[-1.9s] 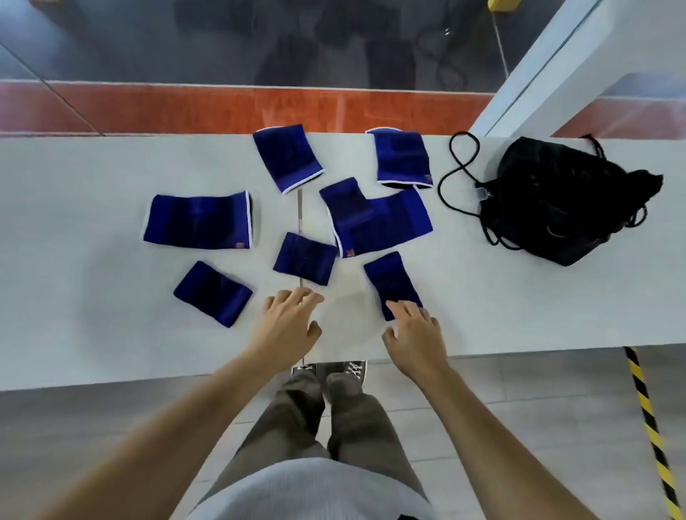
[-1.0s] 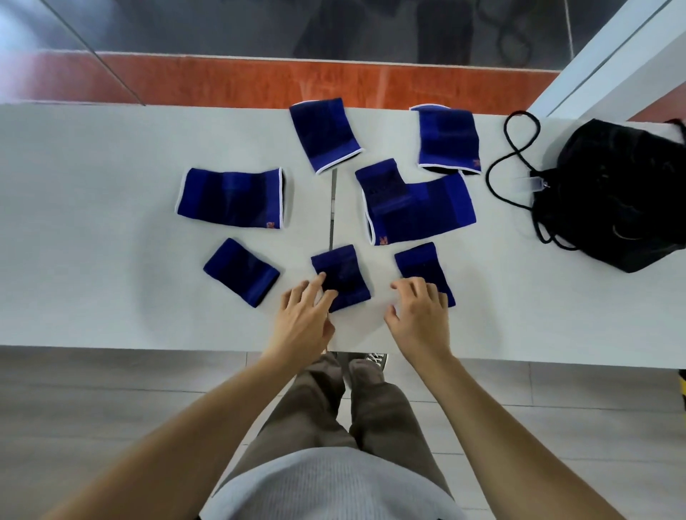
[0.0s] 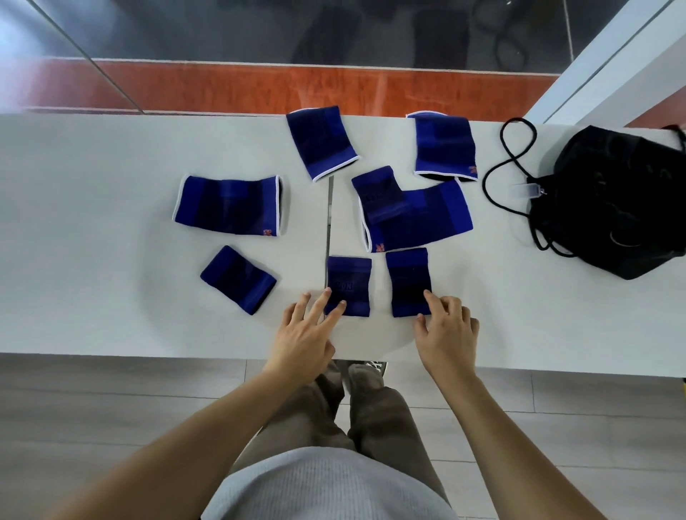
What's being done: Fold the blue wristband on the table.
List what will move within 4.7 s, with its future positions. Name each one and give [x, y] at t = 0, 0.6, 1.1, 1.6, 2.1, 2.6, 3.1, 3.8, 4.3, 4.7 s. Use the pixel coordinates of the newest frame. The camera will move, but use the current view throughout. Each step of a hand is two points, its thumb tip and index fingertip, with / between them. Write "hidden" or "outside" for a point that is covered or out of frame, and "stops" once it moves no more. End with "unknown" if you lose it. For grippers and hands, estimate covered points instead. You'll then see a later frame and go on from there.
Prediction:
small blue wristband: [409, 282] [411, 277] [411, 277] [411, 277] [412, 279] [412, 282] [413, 284] [428, 293] [431, 285] [448, 278]
small blue wristband: [238, 280] [273, 277] [282, 296] [376, 287] [416, 281] [416, 283] [416, 282] [434, 281] hidden hidden
left hand: [328, 336]/[338, 300] [288, 321]/[284, 297] [273, 269]/[281, 259] [366, 253]/[376, 245] [400, 255]/[405, 247] [403, 253]/[403, 250] [400, 339]/[403, 303] [413, 305]/[424, 293] [415, 280]/[421, 263] [432, 273]/[433, 258]
right hand: [422, 317]/[431, 294] [368, 322]/[361, 297] [387, 323]/[385, 300] [391, 304]/[391, 289] [441, 298]/[435, 294] [438, 300]/[437, 298] [428, 299]/[436, 304] [442, 319]/[440, 302] [443, 288]/[458, 282] [449, 323]/[450, 285]

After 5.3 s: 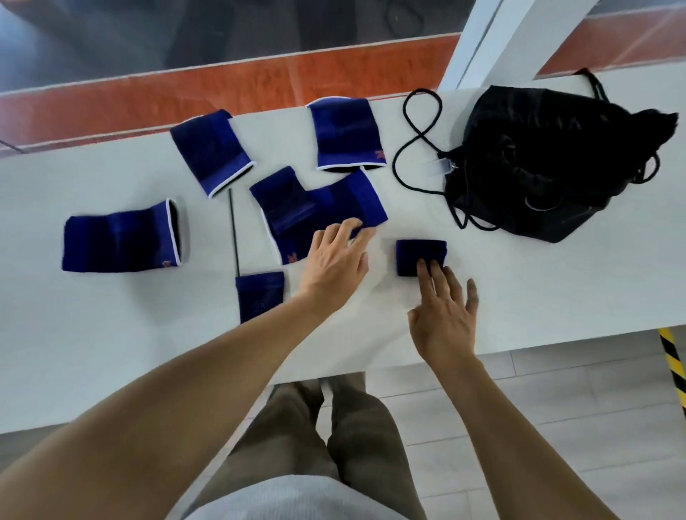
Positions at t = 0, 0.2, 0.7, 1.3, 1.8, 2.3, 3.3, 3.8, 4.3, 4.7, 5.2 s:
small blue wristband: [260, 294] [260, 294] [260, 294] [260, 294] hidden hidden [265, 311] [269, 312] [273, 318] [272, 319] [280, 309]
small blue wristband: [282, 198] [280, 190] [282, 204] [266, 286] [263, 306] [267, 303] [274, 307] [277, 307] [280, 311] [280, 300] hidden
left hand: [359, 253]/[366, 229] [289, 232]/[288, 205] [259, 233]/[260, 227] [225, 273]/[219, 261] [224, 285]/[230, 281] [238, 274]/[242, 273] [255, 320]/[242, 297] [254, 350]/[258, 330] [261, 346]/[266, 325] [271, 339]/[266, 316] [269, 306]/[272, 285]
right hand: [419, 305]/[429, 257] [419, 301]/[432, 255] [340, 274]/[342, 266] [284, 289]/[281, 285] [280, 308]/[287, 312] [278, 310]/[285, 311] [296, 323]/[309, 313] [296, 325]/[304, 327] [300, 339]/[304, 310] [293, 326]/[294, 311] [301, 304]/[300, 282]

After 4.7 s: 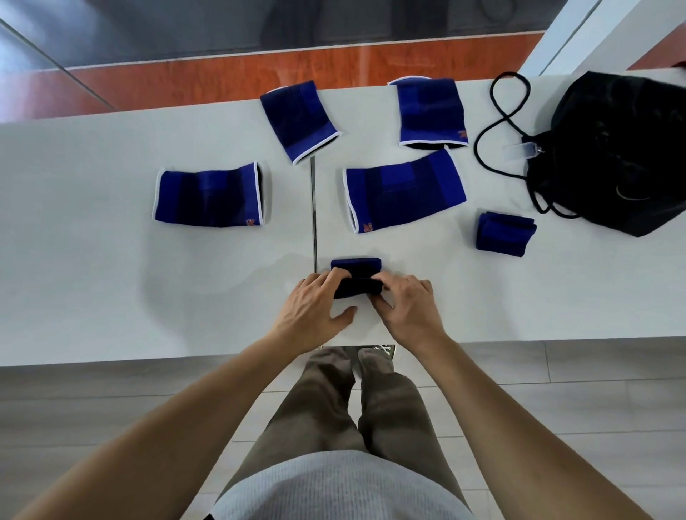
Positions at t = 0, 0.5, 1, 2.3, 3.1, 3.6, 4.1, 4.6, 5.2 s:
small blue wristband: [356, 279] [360, 272] [364, 268] [498, 268] stops
long blue white-trimmed sleeve: [404, 192] [404, 192] [404, 192] [376, 201] [352, 214] [348, 203] [348, 203] [348, 203] hidden
long blue white-trimmed sleeve: [208, 196] [208, 196] [208, 196] [208, 196] [230, 215] [265, 270] [268, 255] [334, 217] [368, 220]
left hand: [350, 299]/[346, 277] [347, 268]/[350, 250] [350, 272]/[352, 250] [376, 276]/[367, 248] [287, 272]/[274, 235] [235, 291]/[214, 267] [207, 267]/[204, 251] [299, 154]/[297, 162] [362, 164]/[362, 163]
right hand: [371, 289]/[371, 276] [379, 270]/[378, 250] [385, 294]/[378, 269] [479, 307]/[496, 273] [372, 281]/[371, 252] [306, 313]/[308, 292] [310, 269]/[305, 266] [387, 237]/[386, 239] [407, 248]/[408, 255]

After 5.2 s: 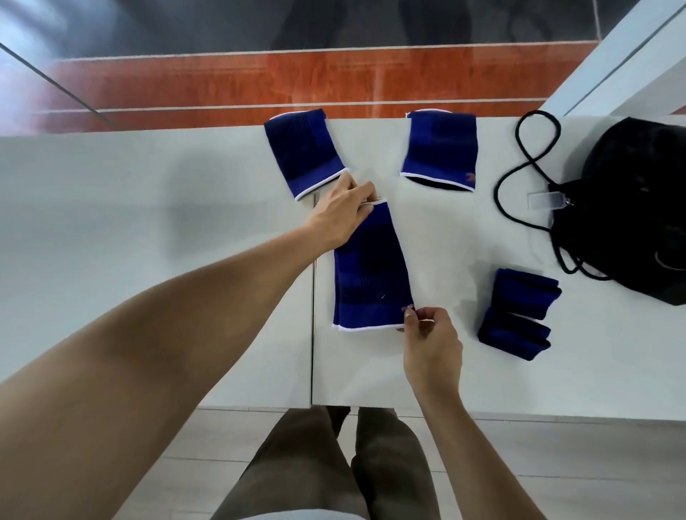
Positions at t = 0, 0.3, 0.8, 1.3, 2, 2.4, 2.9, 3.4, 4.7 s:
long blue white-trimmed sleeve: hidden hidden hidden [359, 289] [366, 313] [366, 296] [368, 295] [396, 279] [460, 266]
long blue white-trimmed sleeve: [372, 267] [372, 263] [367, 263] [357, 292] [362, 287] hidden hidden hidden hidden
long blue white-trimmed sleeve: [441, 149] [441, 149] [441, 149] [441, 149] [441, 149] [441, 149] [441, 149] [441, 149] [373, 230]
left hand: [369, 207]/[369, 204] [368, 200]/[367, 198] [349, 285]/[358, 269] [337, 357]/[344, 316] [341, 322]/[338, 316] [344, 279]/[328, 294] [347, 316]/[356, 286] [377, 299]/[384, 262] [347, 319]/[355, 281]
right hand: [413, 308]/[414, 314] [405, 306]/[409, 315] [405, 300]/[411, 306] [386, 314]/[382, 320] [397, 321]/[393, 317] [400, 291]/[402, 308] [397, 285]/[410, 291] [412, 315]/[414, 283] [461, 306]/[475, 275]

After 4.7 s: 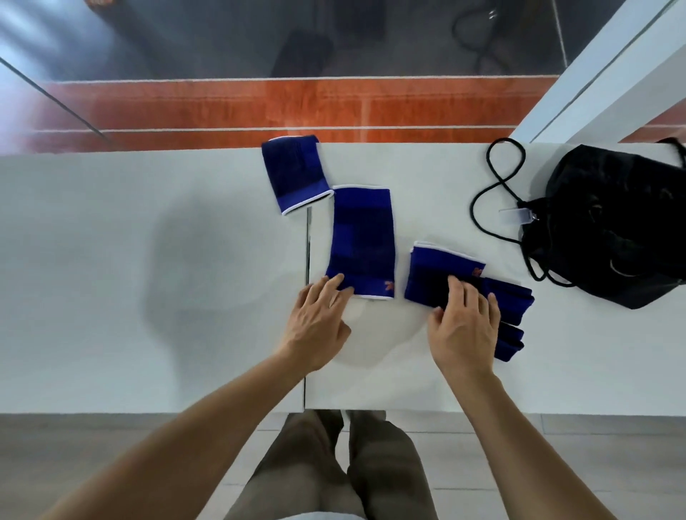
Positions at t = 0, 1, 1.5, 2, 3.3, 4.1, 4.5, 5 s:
long blue white-trimmed sleeve: [361, 242] [341, 257] [338, 270] [332, 250] hidden [332, 273] [339, 307] [342, 344]
long blue white-trimmed sleeve: [296, 173] [238, 326] [240, 340] [316, 348] [341, 267] [337, 268] [344, 294] [339, 296]
left hand: [338, 324]/[346, 289] [287, 354]/[285, 321] [274, 334]/[265, 309] [300, 305]/[304, 299] [312, 224]/[310, 217] [315, 329]/[323, 318] [324, 367]/[337, 325] [333, 341]/[328, 334]
right hand: [442, 311]/[455, 282] [359, 345]/[356, 309] [359, 355]/[354, 320] [353, 328]/[326, 337] [369, 312]/[379, 308] [372, 308]/[377, 311] [377, 330]/[380, 318] [373, 336]/[368, 321]

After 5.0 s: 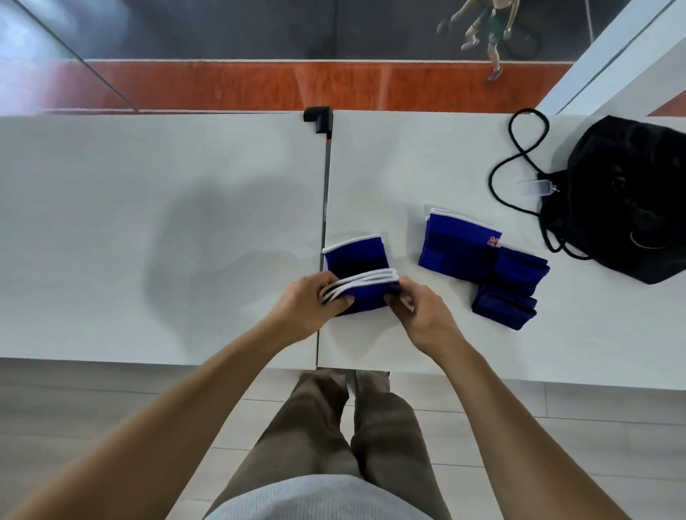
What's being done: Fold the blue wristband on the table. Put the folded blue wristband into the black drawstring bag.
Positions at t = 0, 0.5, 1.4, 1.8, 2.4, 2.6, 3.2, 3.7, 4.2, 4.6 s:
small blue wristband: [519, 270] [519, 270] [519, 270] [519, 270] [519, 270] [519, 270] [519, 270] [513, 273] [524, 289] [535, 292]
small blue wristband: [504, 307] [504, 307] [504, 307] [504, 307] [504, 307] [504, 307] [519, 302] [527, 326] [613, 310] outside
long blue white-trimmed sleeve: [361, 292] [358, 269] [368, 289] [442, 264] [477, 242] [473, 242] [472, 236] stops
left hand: [349, 300]/[344, 293] [335, 257]/[328, 263] [348, 278]/[340, 285] [417, 246]/[412, 246] [460, 222]/[455, 205] [456, 249]/[469, 226] [484, 244]/[489, 220] [499, 271]/[516, 245] [517, 285]/[526, 266] [547, 300]/[545, 275]
right hand: [388, 298]/[383, 284] [389, 263]/[394, 267] [395, 295]/[395, 292] [465, 269]/[467, 280] [488, 244]/[492, 256] [488, 249]/[499, 252] [519, 312]/[531, 293] [528, 334]/[546, 328] [605, 322]/[617, 306] [672, 285]/[677, 258]

